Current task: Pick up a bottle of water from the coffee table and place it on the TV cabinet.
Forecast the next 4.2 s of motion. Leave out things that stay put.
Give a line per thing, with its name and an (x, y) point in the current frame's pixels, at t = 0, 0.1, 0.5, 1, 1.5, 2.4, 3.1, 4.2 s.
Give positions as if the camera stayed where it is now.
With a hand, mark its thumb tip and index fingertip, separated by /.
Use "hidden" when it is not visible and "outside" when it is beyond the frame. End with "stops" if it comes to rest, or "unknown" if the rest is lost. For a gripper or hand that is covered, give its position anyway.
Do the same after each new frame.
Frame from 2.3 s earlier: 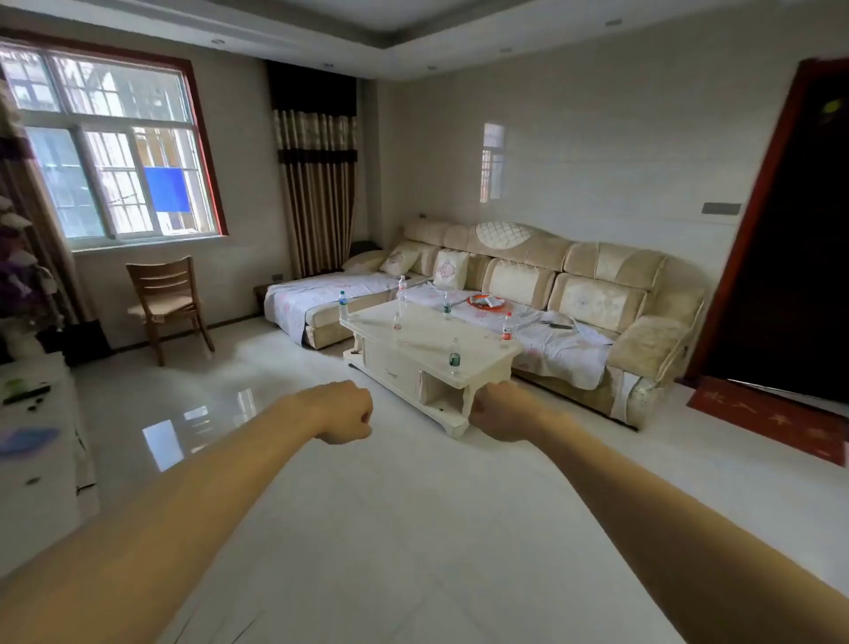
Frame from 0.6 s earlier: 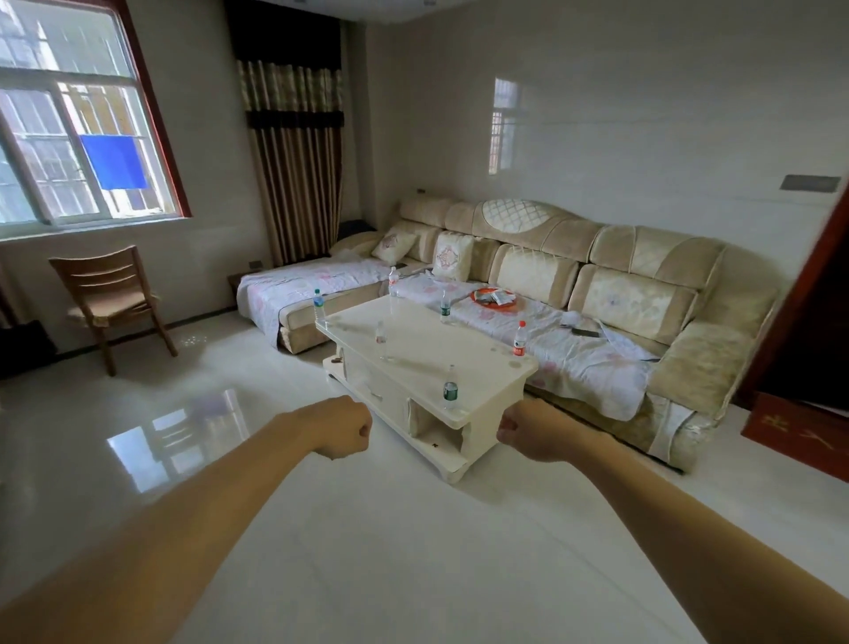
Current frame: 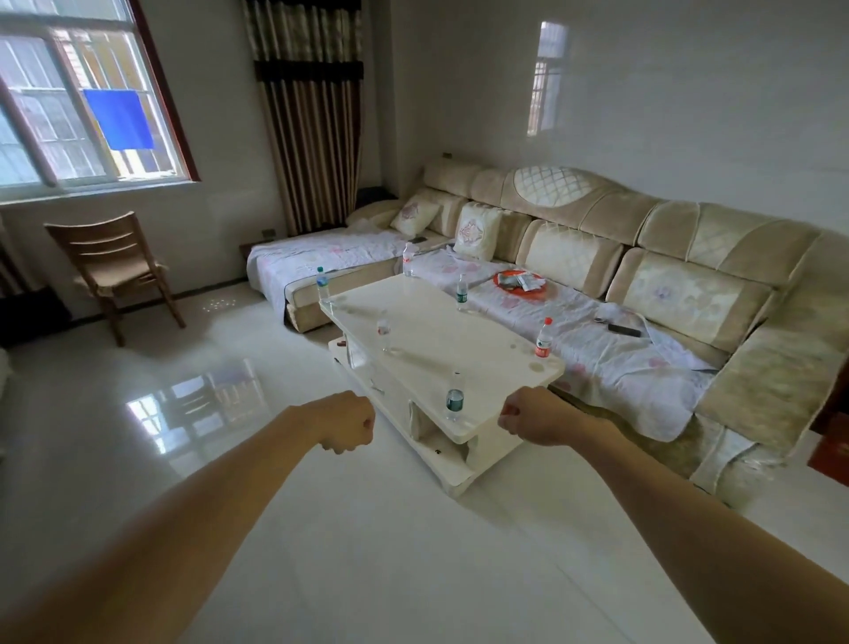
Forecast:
green-label water bottle with white cap: (455, 396) (455, 396) (455, 396) (455, 396) (455, 396) (456, 393) (441, 305) (267, 351)
left hand: (363, 435)/(358, 442) (381, 417)/(377, 425) (413, 380)/(410, 388) (415, 340)/(413, 348) (420, 372)/(417, 380) (428, 414)/(430, 419) (421, 320)/(428, 327) (259, 384)/(270, 379)
right hand: (503, 417)/(508, 423) (512, 393)/(514, 399) (506, 366)/(508, 372) (476, 345)/(480, 352) (472, 370)/(474, 376) (450, 396)/(457, 384) (436, 305)/(443, 298) (263, 351)/(256, 331)

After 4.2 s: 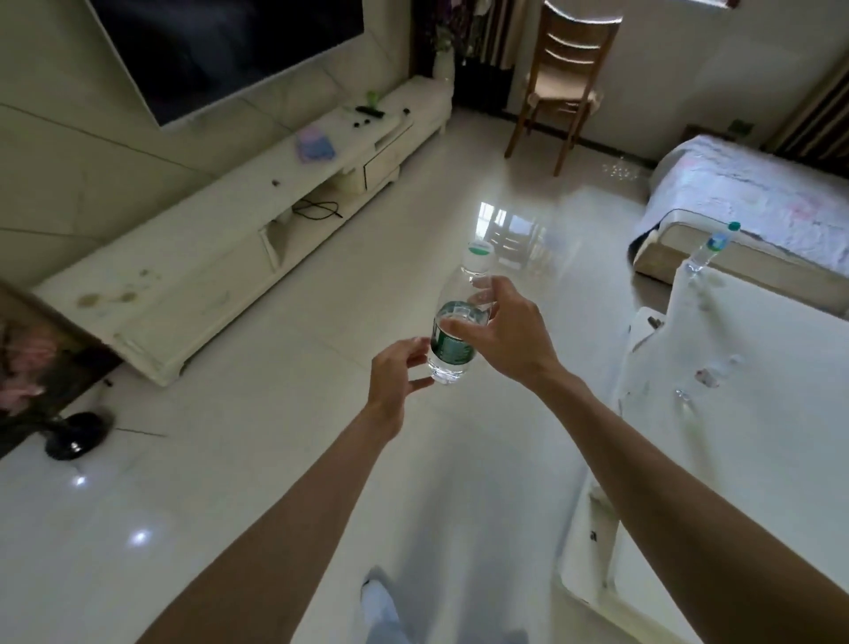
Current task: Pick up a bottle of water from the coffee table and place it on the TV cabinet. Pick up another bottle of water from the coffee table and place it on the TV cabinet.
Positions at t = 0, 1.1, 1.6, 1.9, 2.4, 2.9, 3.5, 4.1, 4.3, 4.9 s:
green-label water bottle with white cap: (460, 319) (84, 148) (32, 115) (19, 94) (28, 88) (78, 155) (111, 204) (100, 189) stops
left hand: (418, 343)/(439, 347) (90, 207)/(99, 196) (46, 168)/(55, 162) (31, 144)/(40, 141) (37, 132)/(46, 131) (79, 181)/(87, 182) (110, 224)/(118, 225) (81, 197)/(88, 199) (62, 157)/(67, 164) (142, 98)/(142, 109)
right hand: (444, 321)/(477, 281) (64, 151)/(77, 121) (17, 120)/(33, 101) (6, 98)/(24, 85) (23, 93)/(29, 82) (76, 165)/(80, 154) (109, 213)/(115, 206) (115, 185)/(116, 178) (120, 144)/(122, 144) (184, 108)/(194, 115)

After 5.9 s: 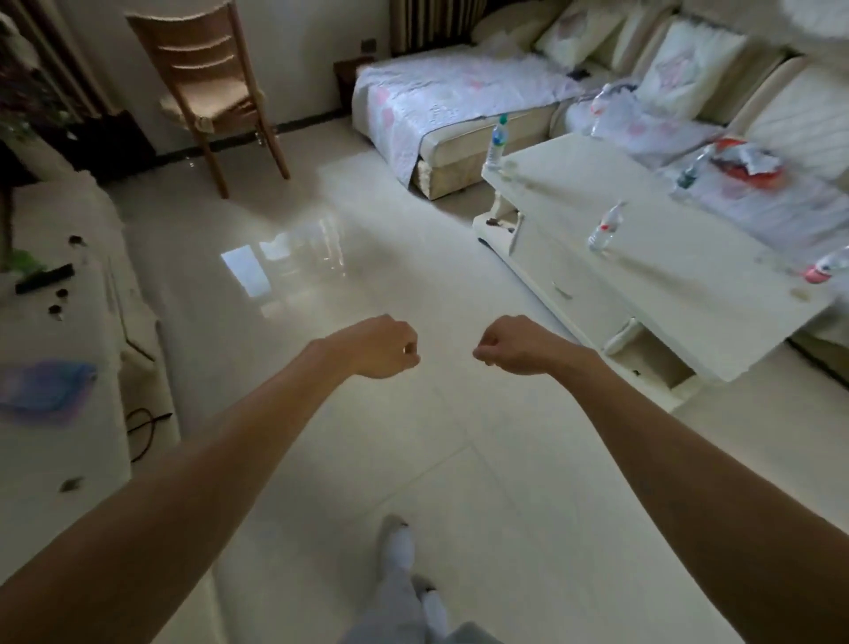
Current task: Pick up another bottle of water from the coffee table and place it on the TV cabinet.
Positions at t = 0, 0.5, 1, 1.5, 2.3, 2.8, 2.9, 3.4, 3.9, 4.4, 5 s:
red-and-white-label water bottle with white cap: (606, 228) (606, 228) (606, 228) (606, 228) (606, 228) (606, 228) (606, 228) (606, 228) (611, 228) (636, 179) (643, 107)
left hand: (417, 352)/(410, 359) (565, 260)/(550, 265) (722, 255)/(699, 258) (763, 224)/(740, 229) (675, 144)/(659, 154) (642, 134)/(631, 143) (639, 131)/(630, 140) (598, 178)/(597, 186) (589, 193)/(591, 197) (602, 165)/(603, 169) (615, 123)/(618, 133)
right hand: (476, 348)/(486, 357) (630, 283)/(631, 296) (769, 269)/(762, 278) (814, 234)/(805, 245) (730, 159)/(730, 172) (687, 155)/(684, 165) (681, 156)/(677, 164) (626, 208)/(636, 207) (605, 212)/(620, 215) (630, 156)/(643, 163) (643, 90)/(657, 83)

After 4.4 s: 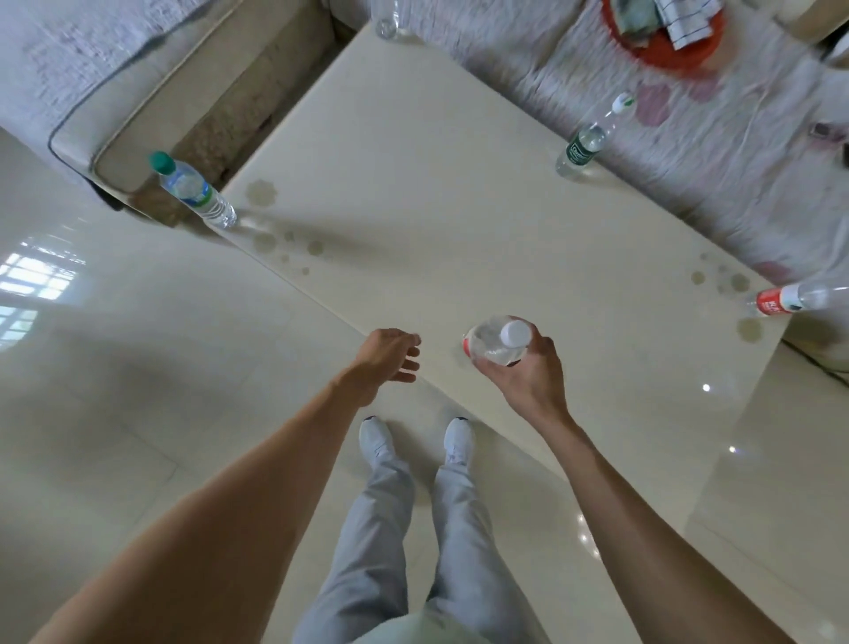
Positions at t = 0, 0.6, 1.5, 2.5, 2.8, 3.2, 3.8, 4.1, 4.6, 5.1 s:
red-and-white-label water bottle with white cap: (495, 341) (464, 301) outside hidden hidden hidden hidden hidden outside outside
left hand: (416, 341)/(421, 348) (403, 315)/(422, 323) outside unknown
right hand: (468, 346)/(500, 322) (446, 330)/(486, 267) outside unknown

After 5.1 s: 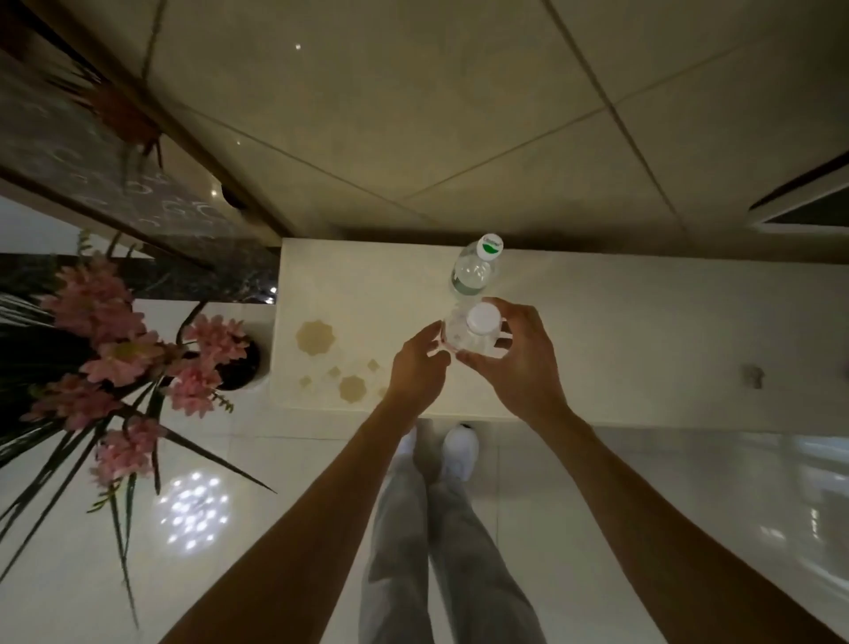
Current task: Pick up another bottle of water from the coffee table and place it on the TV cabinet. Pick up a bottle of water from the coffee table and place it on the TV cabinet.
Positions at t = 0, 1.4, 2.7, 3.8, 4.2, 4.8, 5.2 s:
red-and-white-label water bottle with white cap: (472, 329) (487, 311) hidden hidden hidden hidden hidden
left hand: (444, 352)/(449, 325) (439, 262)/(453, 276) unknown
right hand: (455, 345)/(485, 307) (588, 285)/(578, 281) unknown

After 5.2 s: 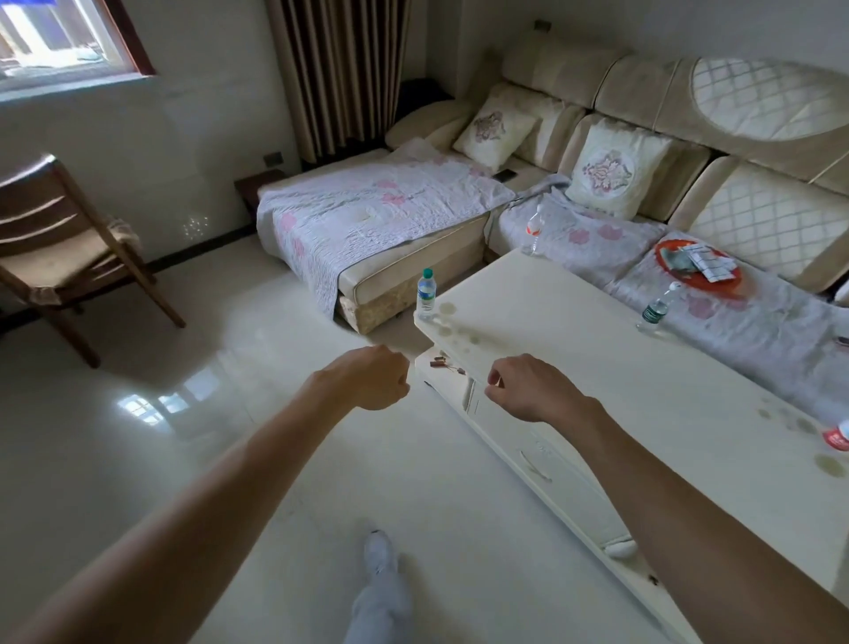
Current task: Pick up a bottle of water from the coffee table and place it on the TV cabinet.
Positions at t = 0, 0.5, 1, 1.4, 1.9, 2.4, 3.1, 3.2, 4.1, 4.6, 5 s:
blue-label water bottle with teal cap: (426, 293) (426, 293) (426, 293) (426, 293) (426, 293) (429, 293) (434, 232) (433, 220) (321, 173) (174, 238) (18, 386)
left hand: (406, 377)/(395, 378) (371, 253)/(365, 261) (378, 234)/(374, 243) (373, 225)/(369, 233) (396, 262)/(402, 265) (420, 268)/(424, 280) (414, 230)/(421, 244) (412, 218)/(420, 230) (305, 196)/(319, 193) (168, 279)/(184, 267) (25, 429)/(44, 401)
right hand: (491, 382)/(496, 382) (439, 269)/(447, 277) (424, 251)/(431, 259) (422, 256)/(428, 259) (420, 284)/(436, 278) (415, 291)/(433, 285) (420, 217)/(441, 221) (419, 206)/(439, 209) (310, 168)/(321, 155) (158, 233)/(160, 220) (5, 391)/outside

